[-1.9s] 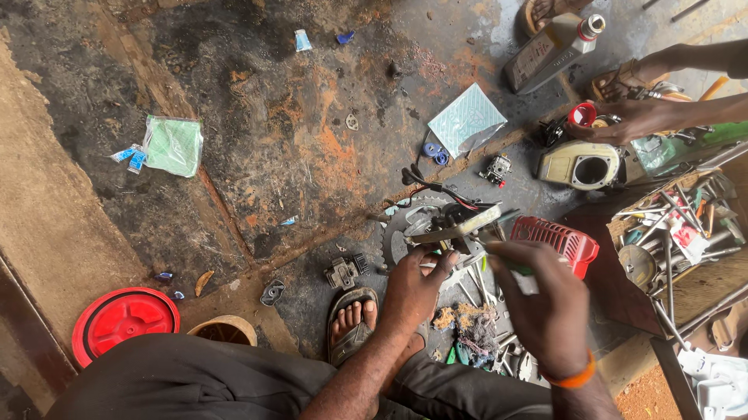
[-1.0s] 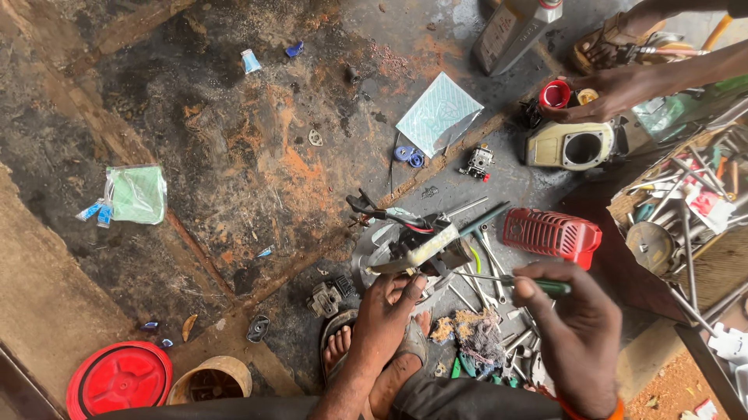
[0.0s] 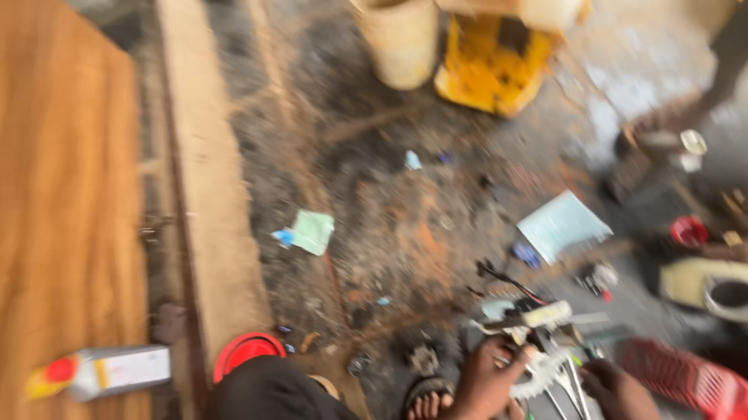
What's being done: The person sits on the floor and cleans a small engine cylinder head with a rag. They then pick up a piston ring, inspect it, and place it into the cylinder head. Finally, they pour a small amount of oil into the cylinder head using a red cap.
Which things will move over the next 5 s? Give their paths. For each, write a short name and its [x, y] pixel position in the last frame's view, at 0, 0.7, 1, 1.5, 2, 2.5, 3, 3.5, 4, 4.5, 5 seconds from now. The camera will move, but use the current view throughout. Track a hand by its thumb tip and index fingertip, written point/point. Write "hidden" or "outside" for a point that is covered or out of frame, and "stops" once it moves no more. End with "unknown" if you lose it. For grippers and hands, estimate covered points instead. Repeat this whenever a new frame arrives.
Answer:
engine crankcase assembly with piston and wires: [535, 327] [533, 312] [532, 317] [531, 319] [532, 322] stops
left hand: [529, 354]/[514, 353] [520, 346]/[512, 342] [523, 345]/[513, 346] [529, 340]/[516, 350] [533, 338]/[515, 351] [538, 344]/[522, 351] [538, 345]/[521, 352] [536, 349]/[520, 353] [527, 343]/[516, 351] stops
right hand: [565, 363]/[566, 356] [591, 329]/[578, 313] [582, 336]/[574, 323] [571, 344]/[568, 336] [567, 345]/[568, 337] [569, 347]/[569, 338] [572, 351]/[570, 341] stops

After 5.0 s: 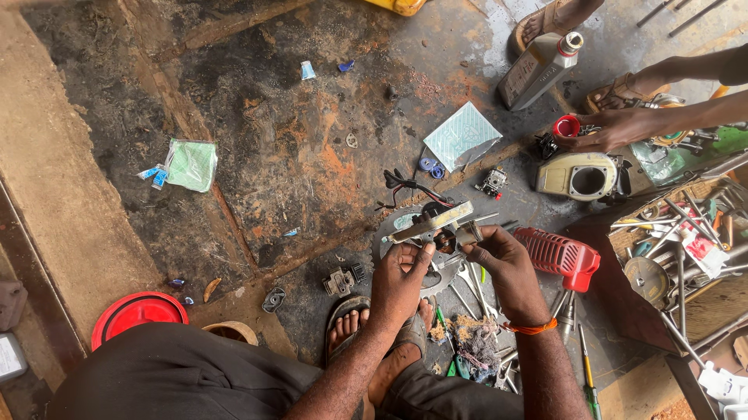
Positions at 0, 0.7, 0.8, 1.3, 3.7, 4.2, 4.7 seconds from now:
small red cap: [567, 127] [567, 127] [567, 127] [567, 127] [573, 124] [569, 126] [585, 147]
right hand: [468, 249]/[468, 239] [467, 251]/[468, 240] [467, 251]/[468, 239] [466, 249]/[467, 239] [550, 124]/[594, 123] [544, 126]/[583, 126] [562, 163]/[587, 148]

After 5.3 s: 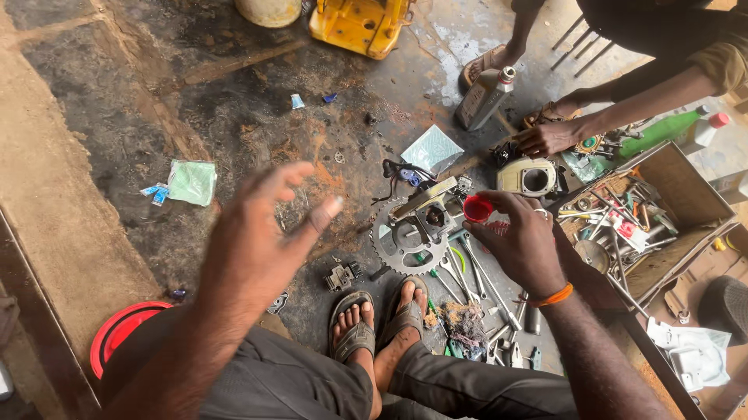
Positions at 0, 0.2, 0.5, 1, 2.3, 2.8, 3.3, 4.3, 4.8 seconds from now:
small red cap: [478, 208] [471, 205] [467, 203] [467, 204] [468, 200] [484, 194] [492, 189] [508, 204] [529, 231]
left hand: [335, 210]/[305, 173] [333, 239]/[307, 207] [326, 240]/[299, 209] [337, 247]/[309, 212] [337, 254]/[310, 217] [338, 253]/[310, 216] [339, 252]/[311, 218] [343, 269]/[313, 228] [328, 315]/[334, 284]
right hand: [467, 228]/[482, 195] [461, 224]/[476, 194] [458, 222]/[472, 193] [459, 224]/[471, 191] [459, 219]/[472, 185] [473, 212]/[489, 183] [479, 209]/[494, 177] [495, 223]/[514, 192] [516, 246]/[535, 217]

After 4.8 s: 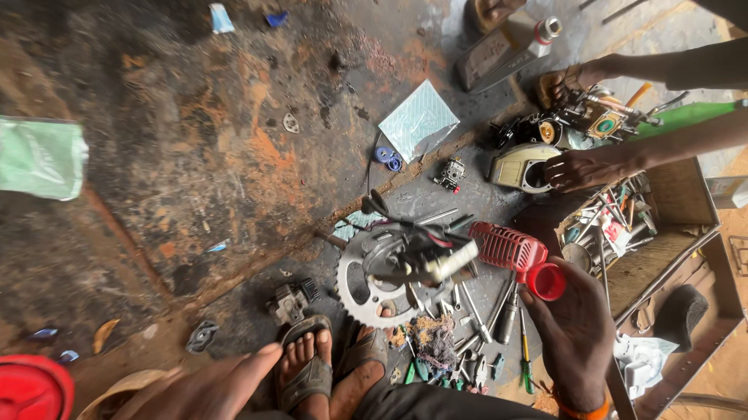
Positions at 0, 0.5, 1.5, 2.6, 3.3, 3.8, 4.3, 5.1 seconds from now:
small red cap: [546, 281] [541, 280] [519, 259] [511, 251] [510, 251] [511, 252] [514, 257] [525, 257]
left hand: [265, 406]/[277, 340] [298, 392]/[290, 328] outside/[268, 344] outside/[276, 343] outside/[275, 341] outside/[275, 347] outside/[274, 341] outside/[251, 324]
right hand: [526, 298]/[557, 261] [519, 296]/[552, 259] [501, 278]/[529, 237] [499, 275]/[518, 229] [499, 275]/[517, 228] [500, 277]/[518, 231] [503, 280]/[521, 234] [508, 281]/[536, 235]

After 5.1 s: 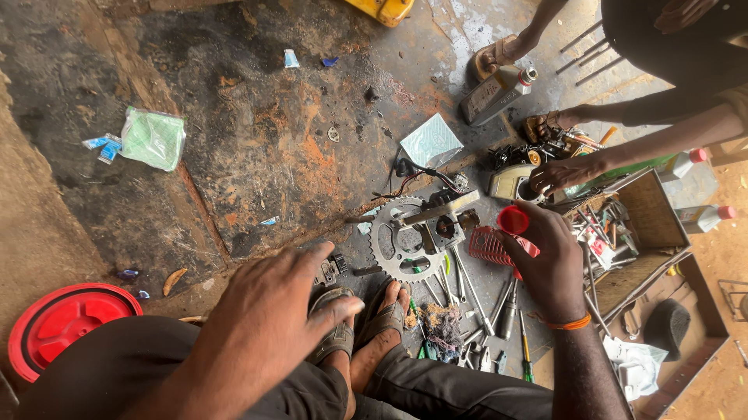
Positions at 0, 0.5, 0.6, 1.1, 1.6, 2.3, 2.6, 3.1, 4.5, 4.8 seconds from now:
small red cap: [513, 219] [560, 277] [560, 286] [555, 289] [559, 309] [479, 361] [470, 378] [467, 379] [502, 317] [496, 313]
finned engine cylinder head: [331, 268] [331, 268] [338, 266] [320, 249] [400, 307] [397, 304] [398, 293] [400, 293] [409, 296] [421, 306]
left hand: [352, 304]/[319, 242] [356, 266]/[319, 225] [358, 280]/[326, 233] [344, 248]/[321, 236] [377, 278]/[402, 283] [369, 275]/[407, 274] [369, 272]/[400, 246] [372, 268]/[406, 248] [370, 268]/[424, 295] [384, 274]/[427, 306]
right hand: [501, 238]/[520, 203] [542, 286]/[565, 261] [541, 294]/[565, 271] [535, 297]/[558, 276] [532, 323]/[559, 279] [468, 364]/[481, 307] [463, 371]/[469, 319] [465, 371]/[472, 321] [490, 323]/[513, 269] [486, 322]/[503, 267]

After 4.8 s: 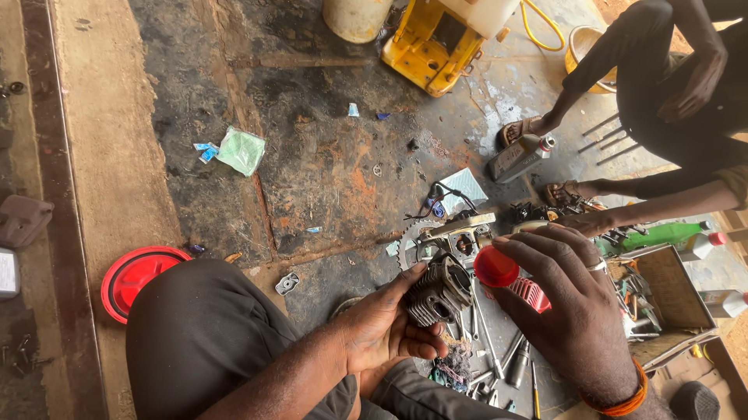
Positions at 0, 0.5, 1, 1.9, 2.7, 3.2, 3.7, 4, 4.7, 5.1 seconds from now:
small red cap: [496, 266] [495, 264] [498, 264] [508, 324] [506, 321] stops
finned engine cylinder head: [439, 292] [433, 290] [433, 292] [404, 201] [407, 215] [424, 253] [396, 282] [397, 274] [378, 304] [386, 306]
left hand: [412, 263]/[444, 299] [410, 262]/[436, 298] [412, 263]/[437, 300] [391, 230]/[418, 161] [388, 211]/[406, 183] [424, 274]/[437, 219] [410, 245]/[378, 281] [412, 255]/[385, 236] [396, 253]/[397, 269] [401, 262]/[399, 286]
right hand: [490, 292]/[504, 239] [489, 290]/[500, 241] [494, 294]/[509, 240] [489, 311]/[509, 305] [474, 296]/[476, 273] [406, 323]/[396, 313] [405, 324]/[410, 304] [418, 287]/[409, 317] [397, 314]/[397, 345] [390, 352]/[394, 344]

